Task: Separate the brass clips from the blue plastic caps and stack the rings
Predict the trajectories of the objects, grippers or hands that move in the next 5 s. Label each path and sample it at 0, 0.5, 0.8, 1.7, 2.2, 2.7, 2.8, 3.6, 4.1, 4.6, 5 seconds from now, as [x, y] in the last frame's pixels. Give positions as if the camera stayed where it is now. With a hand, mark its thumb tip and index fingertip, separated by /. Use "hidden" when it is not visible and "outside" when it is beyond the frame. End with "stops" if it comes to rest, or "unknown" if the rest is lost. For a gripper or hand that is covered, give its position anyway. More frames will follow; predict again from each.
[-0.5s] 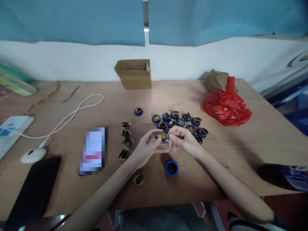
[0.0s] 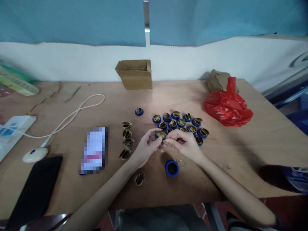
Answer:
blue cap with brass clip: [161, 135] [158, 133] [161, 138] [163, 141] [164, 142] [164, 141] [164, 141] [164, 145] [165, 144] [164, 143] [164, 142]
left hand: [163, 138]/[162, 131] [162, 138]/[158, 129] [167, 145]/[161, 133] [169, 148]/[165, 135] [169, 149]/[166, 136] [170, 149]/[165, 137] [169, 149]/[165, 136] [164, 141]/[170, 142] [166, 139]/[171, 148] [164, 138]/[169, 147] [164, 138]/[172, 144]
right hand: [164, 140]/[166, 141] [171, 138]/[166, 140] [172, 131]/[173, 135] [165, 138]/[169, 141] [165, 135]/[170, 142] [164, 140]/[172, 145] [164, 140]/[172, 145] [163, 139]/[170, 143] [163, 137]/[169, 142] [163, 136]/[169, 141] [164, 134]/[169, 141]

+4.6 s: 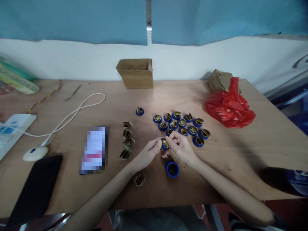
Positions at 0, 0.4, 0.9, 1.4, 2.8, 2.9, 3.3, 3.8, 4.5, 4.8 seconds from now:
blue cap with brass clip: [165, 144] [165, 143] [166, 142] [166, 142] [167, 144] [167, 145] [162, 143] [157, 144] [160, 133] [160, 133]
left hand: [164, 139]/[170, 148] [164, 139]/[172, 145] [166, 143]/[170, 135] [164, 141]/[170, 137] [169, 148]/[168, 141] [170, 150]/[169, 142] [165, 145]/[164, 142] [163, 146]/[157, 145] [163, 146]/[164, 143] [178, 184]/[177, 163]
right hand: [164, 136]/[169, 142] [165, 135]/[170, 142] [166, 134]/[169, 141] [166, 136]/[169, 142] [168, 142]/[170, 136] [169, 144]/[170, 136] [173, 134]/[173, 132] [174, 130]/[176, 130] [180, 148]/[178, 145] [177, 146]/[180, 144]

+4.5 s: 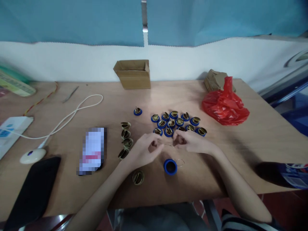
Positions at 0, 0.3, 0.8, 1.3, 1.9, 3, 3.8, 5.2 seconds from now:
blue plastic ring: [170, 166] [170, 166] [171, 164] [153, 149] [138, 177] [158, 136] [164, 140] [162, 138]
round brass clip: [138, 177] [138, 177] [138, 177] [138, 177] [137, 179] [155, 138] [163, 140] [162, 138]
left hand: [161, 145]/[162, 142] [176, 181]/[175, 161] [176, 173]/[173, 163] [155, 153]/[156, 145] [140, 181]/[140, 170] [162, 140]/[160, 131] [159, 140]/[163, 134] [162, 142]/[161, 131]
right hand: [178, 146]/[176, 143] [175, 145]/[178, 143] [175, 145]/[178, 145] [176, 144]/[178, 145] [175, 143]/[177, 144] [171, 132]/[169, 129] [167, 136]/[168, 136] [167, 137]/[168, 143]

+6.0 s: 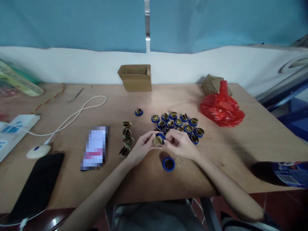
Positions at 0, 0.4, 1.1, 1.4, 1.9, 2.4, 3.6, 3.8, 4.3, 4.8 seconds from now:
round brass clip: [158, 141] [158, 140] [159, 139] [160, 140] [161, 142] [161, 143] [160, 141] [160, 142] [161, 142] [163, 145]
left hand: [158, 134]/[162, 134] [162, 143]/[162, 137] [164, 148]/[162, 135] [164, 147]/[162, 132] [167, 151]/[161, 138] [167, 151]/[160, 139] [158, 144]/[162, 135] [157, 146]/[162, 138] [158, 147]/[162, 142] [162, 147]/[163, 137]
right hand: [166, 141]/[168, 143] [169, 132]/[166, 135] [167, 132]/[167, 136] [165, 134]/[165, 138] [164, 132]/[165, 139] [162, 136]/[165, 142] [160, 146]/[162, 150] [161, 146]/[161, 150] [161, 148]/[161, 152] [161, 141]/[166, 139]

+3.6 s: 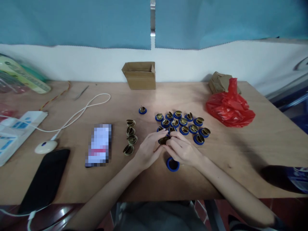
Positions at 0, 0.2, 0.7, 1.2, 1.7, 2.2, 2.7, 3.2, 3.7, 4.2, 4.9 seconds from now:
blue plastic ring: [165, 139] [165, 141] [166, 140] [166, 143] [165, 142] [161, 139] [165, 143] [166, 145] [166, 145] [164, 144] [169, 140]
left hand: [161, 144]/[166, 134] [160, 145]/[166, 137] [161, 146]/[166, 141] [166, 147]/[167, 136] [163, 143]/[167, 133] [160, 142]/[166, 130] [165, 144]/[173, 139] [166, 147]/[170, 144] [166, 146]/[169, 145] [167, 147]/[168, 140] [163, 142]/[167, 133]
right hand: [164, 146]/[166, 150] [165, 145]/[165, 150] [165, 147]/[164, 152] [165, 140]/[170, 138] [166, 139]/[171, 131] [176, 126]/[178, 125] [174, 126]/[176, 126] [172, 128]/[173, 128] [170, 132]/[172, 135] [174, 126]/[175, 129] [172, 128]/[173, 130]

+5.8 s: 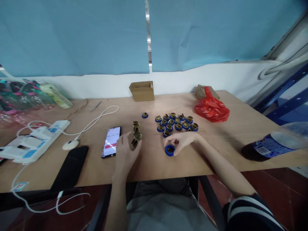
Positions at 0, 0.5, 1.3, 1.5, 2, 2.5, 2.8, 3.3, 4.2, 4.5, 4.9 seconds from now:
blue plastic ring: [170, 149] [165, 137] [161, 129] [162, 129] [161, 129] [164, 131] [163, 132] [165, 131] [162, 129] [161, 129] [158, 129]
round brass clip: [135, 142] [139, 144] [161, 129] [162, 129] [161, 128] [164, 130] [164, 132] [165, 131] [162, 131] [162, 131] [158, 130]
left hand: [139, 140]/[133, 132] [143, 145]/[139, 142] [164, 135]/[161, 126] [163, 134]/[161, 125] [159, 129]/[161, 125] [162, 132]/[165, 131] [161, 133]/[163, 132] [165, 135]/[166, 132] [160, 129]/[161, 128] [161, 130]/[162, 128] [161, 130]/[159, 127]
right hand: [176, 158]/[165, 150] [167, 142]/[161, 136] [161, 135]/[159, 125] [161, 135]/[159, 125] [164, 131]/[160, 123] [167, 130]/[164, 126] [167, 131]/[164, 127] [165, 127]/[164, 128] [165, 130]/[165, 129] [164, 131]/[164, 130] [171, 142]/[172, 138]

